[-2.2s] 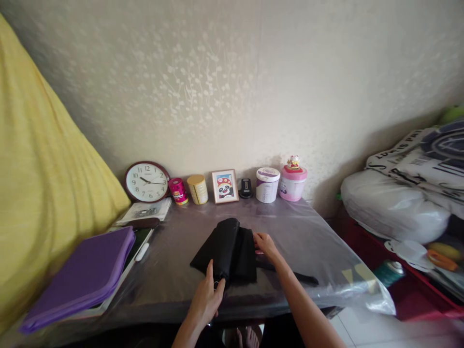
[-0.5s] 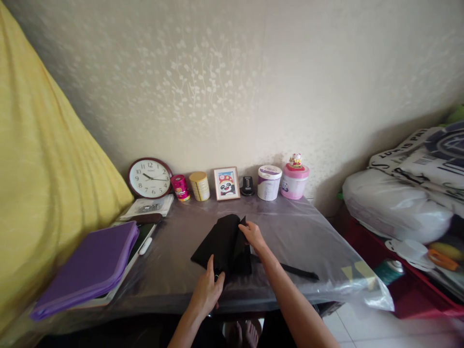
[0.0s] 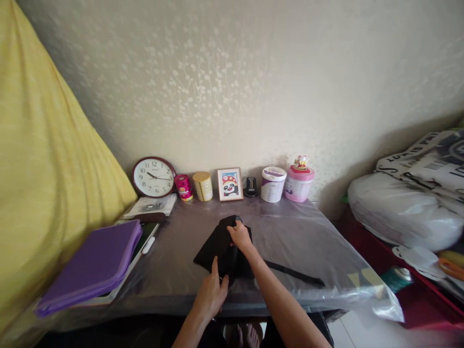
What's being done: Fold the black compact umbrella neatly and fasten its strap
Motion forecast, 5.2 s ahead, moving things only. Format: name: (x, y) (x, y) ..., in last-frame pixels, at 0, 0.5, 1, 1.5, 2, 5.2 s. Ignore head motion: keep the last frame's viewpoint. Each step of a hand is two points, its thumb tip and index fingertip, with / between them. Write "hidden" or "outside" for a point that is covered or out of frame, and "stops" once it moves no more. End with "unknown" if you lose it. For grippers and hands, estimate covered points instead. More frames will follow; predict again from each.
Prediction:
black compact umbrella: (226, 248) (227, 250) (227, 249) (226, 248) (226, 248) (236, 251)
left hand: (226, 273)/(216, 258) (226, 274)/(214, 260) (227, 275)/(219, 254) (226, 274)/(217, 255) (227, 277)/(219, 256) (242, 301)/(240, 286)
right hand: (230, 227)/(232, 226) (221, 235)/(221, 232) (224, 237)/(219, 233) (229, 243)/(223, 235) (235, 230)/(243, 223) (240, 235)/(250, 223)

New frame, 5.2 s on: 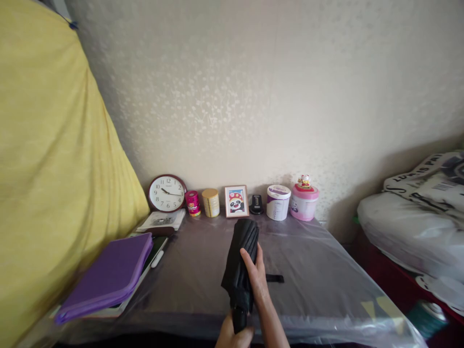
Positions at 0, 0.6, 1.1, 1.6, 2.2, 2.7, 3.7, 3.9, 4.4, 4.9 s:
black compact umbrella: (241, 268) (245, 268) (248, 271) (245, 271) (244, 274) (245, 275) (244, 277) (244, 276) (241, 274) (240, 275)
left hand: (247, 322)/(244, 307) (254, 327)/(253, 318) (255, 323)/(251, 301) (245, 324)/(232, 292) (250, 328)/(249, 313) (251, 324)/(255, 316) (243, 330)/(226, 292) (247, 323)/(245, 299) (237, 318)/(230, 284) (224, 311)/(226, 273)
right hand: (245, 251)/(255, 240) (253, 251)/(254, 241) (255, 249)/(251, 245) (245, 253)/(256, 244) (246, 256)/(251, 249) (249, 255)/(246, 253) (243, 256)/(247, 254) (249, 255)/(244, 257) (242, 257)/(251, 249) (244, 262)/(244, 259)

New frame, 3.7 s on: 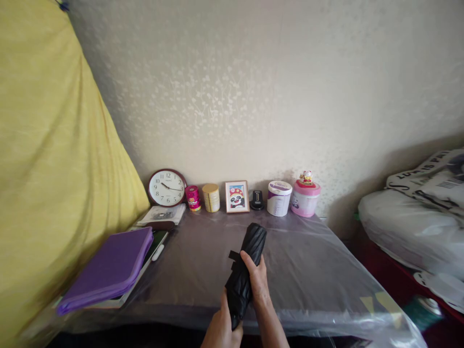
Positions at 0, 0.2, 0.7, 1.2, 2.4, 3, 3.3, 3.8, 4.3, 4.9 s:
black compact umbrella: (244, 272) (245, 271) (241, 269) (241, 269) (238, 267) (236, 268) (233, 266) stops
left hand: (243, 323)/(227, 286) (248, 317)/(245, 293) (237, 311)/(231, 278) (225, 304)/(226, 267) (218, 301)/(222, 266) (219, 299)/(218, 267) (215, 299)/(215, 269) (220, 299)/(221, 266) stops
right hand: (244, 251)/(247, 249) (250, 250)/(244, 252) (243, 252)/(252, 245) (245, 257)/(245, 254) (241, 260)/(239, 265) (243, 255)/(241, 257) (247, 258)/(242, 256) (234, 255)/(231, 251) (225, 258)/(228, 256) (231, 254)/(229, 255)

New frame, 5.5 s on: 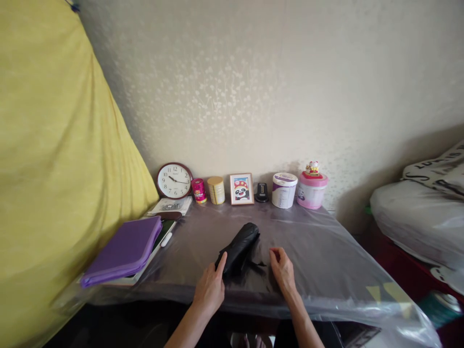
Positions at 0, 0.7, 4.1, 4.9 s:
black compact umbrella: (237, 250) (229, 245) (239, 245) (247, 249)
left hand: (218, 281)/(225, 253) (209, 264)/(205, 244) (232, 274)/(228, 260) (234, 277)/(230, 259)
right hand: (272, 251)/(270, 251) (270, 255)/(267, 255) (272, 265)/(271, 266) (293, 266)/(293, 276)

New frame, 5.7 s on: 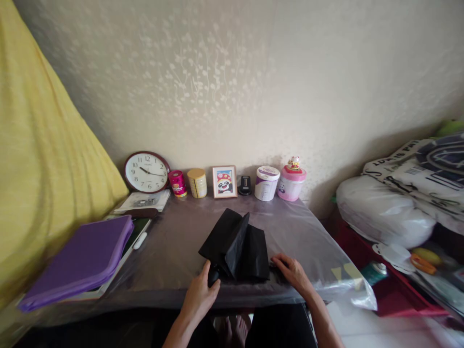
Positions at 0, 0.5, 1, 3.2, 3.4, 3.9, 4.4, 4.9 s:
right hand: (274, 258)/(272, 264) (248, 229)/(243, 225) (224, 230)/(223, 231) (221, 235)/(221, 237) (245, 220)/(244, 215) unknown

